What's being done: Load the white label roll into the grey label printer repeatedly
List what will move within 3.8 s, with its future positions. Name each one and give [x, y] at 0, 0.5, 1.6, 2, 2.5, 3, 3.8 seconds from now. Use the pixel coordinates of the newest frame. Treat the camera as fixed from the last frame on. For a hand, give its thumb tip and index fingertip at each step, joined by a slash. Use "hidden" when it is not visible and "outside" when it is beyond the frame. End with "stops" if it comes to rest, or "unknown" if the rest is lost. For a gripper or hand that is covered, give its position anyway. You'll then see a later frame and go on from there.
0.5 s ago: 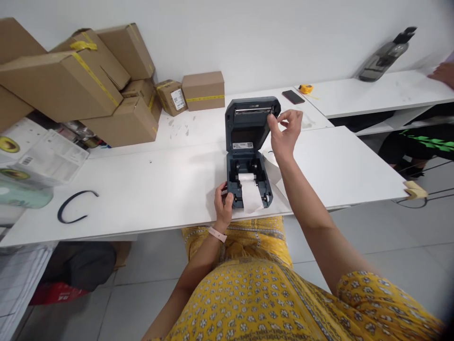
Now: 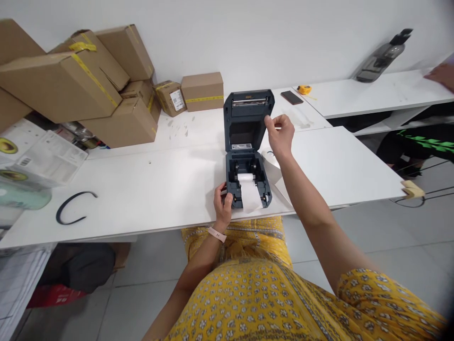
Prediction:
small white label roll: [245, 177] [245, 177] [310, 163] [404, 173] [297, 170] [287, 173] [316, 176]
left hand: [230, 193]/[227, 184] [230, 193]/[227, 184] [231, 178]/[229, 161] stops
right hand: [268, 116]/[271, 128] [244, 176]/[241, 178] [318, 170]/[297, 152] [383, 172]/[411, 170] [290, 168]/[300, 167] [281, 177]/[286, 173] [316, 178]/[308, 172]

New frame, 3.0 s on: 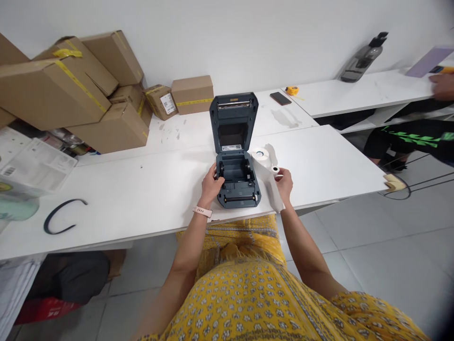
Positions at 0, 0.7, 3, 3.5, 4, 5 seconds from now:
grey label printer: [235, 156] [235, 155] [237, 153] [236, 154] [235, 157] [238, 179]
small white label roll: [275, 172] [302, 173] hidden [275, 174] stops
large white label roll: [260, 157] [260, 157] [234, 167] [234, 171] stops
right hand: [270, 176]/[275, 172] [302, 176]/[295, 170] [237, 177]/[228, 163] [228, 170]/[225, 161] [258, 98]/[243, 99] [256, 188]/[258, 171]

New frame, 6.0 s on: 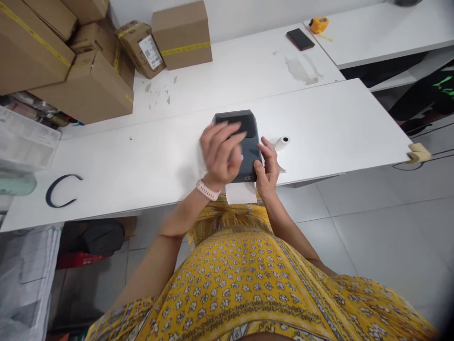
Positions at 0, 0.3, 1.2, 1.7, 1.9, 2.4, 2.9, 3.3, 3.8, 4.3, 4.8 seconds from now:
grey label printer: [238, 147] [236, 149] [236, 149] [234, 147] [235, 148] [236, 148] [234, 140] [232, 125] stops
large white label roll: [234, 144] [234, 144] [234, 144] [234, 144] [234, 144] [234, 144] [234, 144] [234, 144] [232, 143] [230, 145] [277, 113]
left hand: [239, 155]/[239, 146] [226, 196]/[232, 204] [242, 187]/[237, 197] [211, 183]/[219, 193] [211, 180]/[212, 174] [217, 180]/[212, 162] [206, 147]/[202, 134] [216, 154]/[212, 143] [219, 151]/[215, 142] [218, 152]/[219, 144] [218, 152]/[219, 145]
right hand: [257, 162]/[258, 143] [258, 161]/[248, 151] [257, 164]/[243, 157] [241, 164]/[235, 160] [241, 166]/[236, 159] [264, 174]/[263, 151] [264, 97]/[265, 48] [244, 29]/outside [227, 150]/[221, 129] [232, 156]/[218, 126] [278, 124]/[270, 95]

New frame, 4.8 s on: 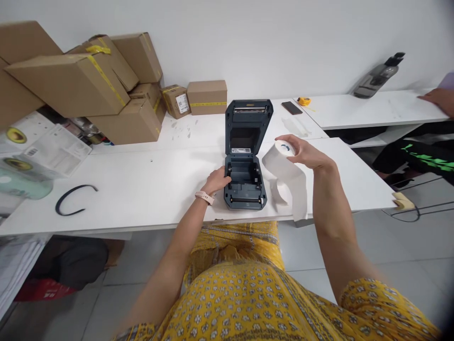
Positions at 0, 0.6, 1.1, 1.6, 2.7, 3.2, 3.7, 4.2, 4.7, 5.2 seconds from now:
grey label printer: [245, 159] [245, 158] [245, 158] [245, 158] [246, 159] [246, 157] [246, 158] [245, 157] [245, 159] [245, 177]
small white label roll: [281, 187] [281, 187] [281, 187] [303, 163] hidden [248, 170] [249, 175] [243, 180] stops
large white label roll: [281, 153] [267, 162] stops
left hand: [228, 179]/[229, 173] [227, 178]/[229, 173] [228, 178]/[229, 173] [228, 179]/[230, 172] [225, 178]/[228, 164] [239, 185]/[240, 174] [243, 185]/[241, 186] [248, 208]/[249, 211] [246, 214]/[249, 216] [242, 215]/[248, 215]
right hand: [281, 162]/[275, 141] [267, 169]/[264, 156] [289, 176]/[284, 168] [304, 160]/[288, 150] unknown

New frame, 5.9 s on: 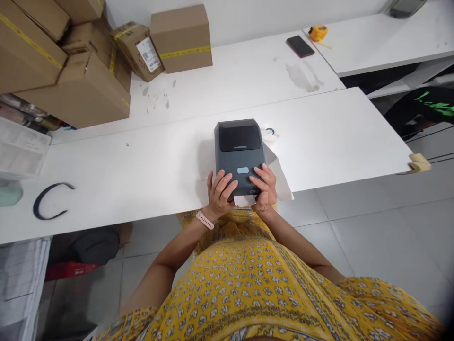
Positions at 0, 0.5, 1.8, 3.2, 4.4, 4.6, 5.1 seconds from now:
grey label printer: [240, 157] [241, 158] [240, 160] [244, 151] [241, 134] stops
small white label roll: [238, 169] [238, 169] [238, 169] [238, 169] [237, 163] [236, 163] [312, 137]
left hand: [241, 200]/[236, 184] [229, 203]/[235, 216] [217, 194]/[212, 178] [225, 159]/[215, 139] unknown
right hand: [263, 196]/[248, 178] [267, 193]/[251, 179] [256, 186]/[251, 166] [234, 160]/[232, 162] [237, 163]/[231, 157] [237, 163]/[231, 158] [308, 147]/[296, 122]

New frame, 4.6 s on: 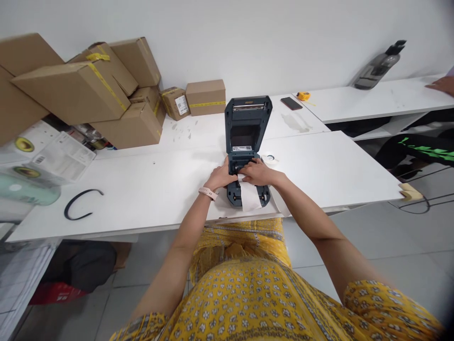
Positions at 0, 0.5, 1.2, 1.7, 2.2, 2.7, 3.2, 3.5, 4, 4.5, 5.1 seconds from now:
grey label printer: [248, 155] [246, 155] [247, 155] [247, 155] [246, 157] [247, 155] [245, 156] [246, 160] [248, 172] [248, 174] [245, 172]
small white label roll: [244, 177] [299, 155] [289, 171] stops
large white label roll: [270, 160] [270, 160] [270, 160] [271, 160] [262, 152] [244, 171] [244, 171] [244, 171] hidden hidden hidden
left hand: [237, 178]/[231, 156] [232, 177]/[228, 157] [230, 176]/[227, 158] [230, 176]/[227, 158] [230, 177]/[227, 158] [229, 176]/[227, 160] [230, 174]/[227, 160] [234, 183]/[234, 173] [243, 226]/[247, 219] [241, 177]/[233, 160] [275, 177]/[273, 160]
right hand: [245, 179]/[239, 175] [298, 162]/[289, 147] [288, 176]/[288, 168] [270, 169]/[268, 154] [263, 159]/[259, 145] [240, 180]/[236, 165] [264, 91]/[256, 83] [272, 127]/[256, 122] [266, 191]/[254, 180] [265, 202]/[252, 190] [266, 203]/[256, 187]

